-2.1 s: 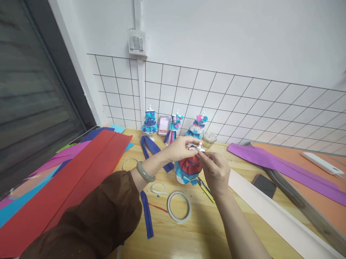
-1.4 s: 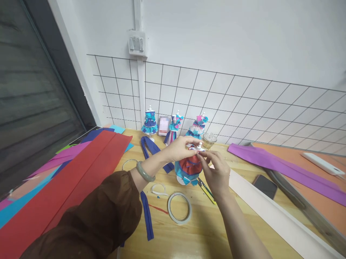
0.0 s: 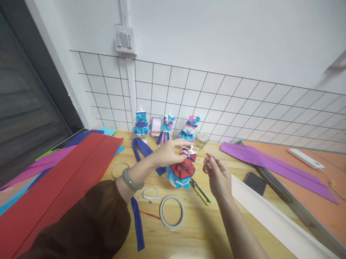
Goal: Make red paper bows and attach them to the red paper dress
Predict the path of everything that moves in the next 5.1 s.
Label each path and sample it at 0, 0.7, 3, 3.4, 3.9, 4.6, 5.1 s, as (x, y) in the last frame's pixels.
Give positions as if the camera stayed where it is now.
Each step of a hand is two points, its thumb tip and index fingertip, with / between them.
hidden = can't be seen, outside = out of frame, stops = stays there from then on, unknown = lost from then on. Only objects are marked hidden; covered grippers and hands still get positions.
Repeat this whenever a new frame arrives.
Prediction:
left hand: (186, 157)/(196, 146) (185, 155)/(195, 147) (190, 139)/(191, 138) (194, 206)/(195, 205) outside outside (154, 253)/outside
right hand: (210, 160)/(205, 155) (220, 148)/(221, 145) (225, 155)/(227, 156) (230, 213)/(234, 218) outside outside/(166, 247) outside

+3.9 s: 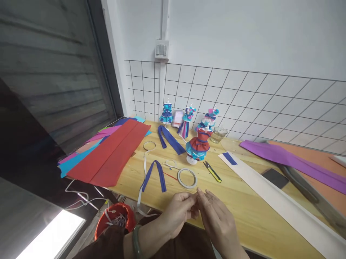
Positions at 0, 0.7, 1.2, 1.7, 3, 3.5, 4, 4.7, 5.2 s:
left hand: (199, 194)/(199, 205) (178, 187)/(176, 192) (176, 176)/(175, 188) (183, 178)/(180, 190) (200, 177)/(204, 181) (195, 163)/(194, 165) (200, 158)/(200, 168) (203, 129)/(201, 124) (204, 131)/(206, 124)
right hand: (204, 207)/(200, 192) (185, 192)/(182, 184) (177, 185)/(171, 185) (184, 184)/(180, 184) (204, 176)/(201, 186) (198, 171)/(195, 173) (204, 166)/(199, 162) (211, 149)/(210, 148) (209, 137)/(207, 134)

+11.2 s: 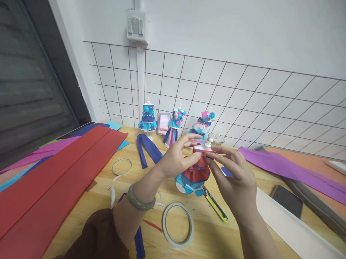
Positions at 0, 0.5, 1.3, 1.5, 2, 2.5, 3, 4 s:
left hand: (201, 155)/(205, 139) (202, 154)/(205, 141) (197, 146)/(204, 140) (197, 146)/(202, 142) (197, 148)/(198, 147) (197, 147)/(199, 148) (189, 139)/(192, 145) (171, 140)/(173, 140)
right hand: (210, 163)/(206, 154) (218, 153)/(215, 141) (218, 154)/(216, 145) (218, 154)/(216, 145) (218, 154)/(216, 145) (220, 153)/(216, 146) (227, 152)/(219, 145) (234, 234)/(227, 216)

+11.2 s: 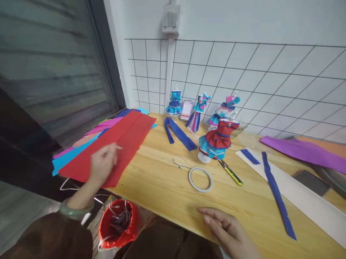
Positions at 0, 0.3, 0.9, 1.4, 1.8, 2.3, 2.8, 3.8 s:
short curled white tape backing: (180, 163) (180, 163) (178, 153) (180, 154) (183, 155) (188, 158) (188, 158) (187, 154)
left hand: (116, 148)/(122, 151) (180, 157)/(180, 151) (179, 147)/(179, 142) (181, 145)/(179, 142) (184, 146)/(183, 142) (181, 164)/(179, 163) (186, 151)/(188, 161) (188, 151)/(189, 157)
right hand: (204, 217)/(195, 213) (215, 203)/(208, 194) (206, 193)/(203, 192) unknown

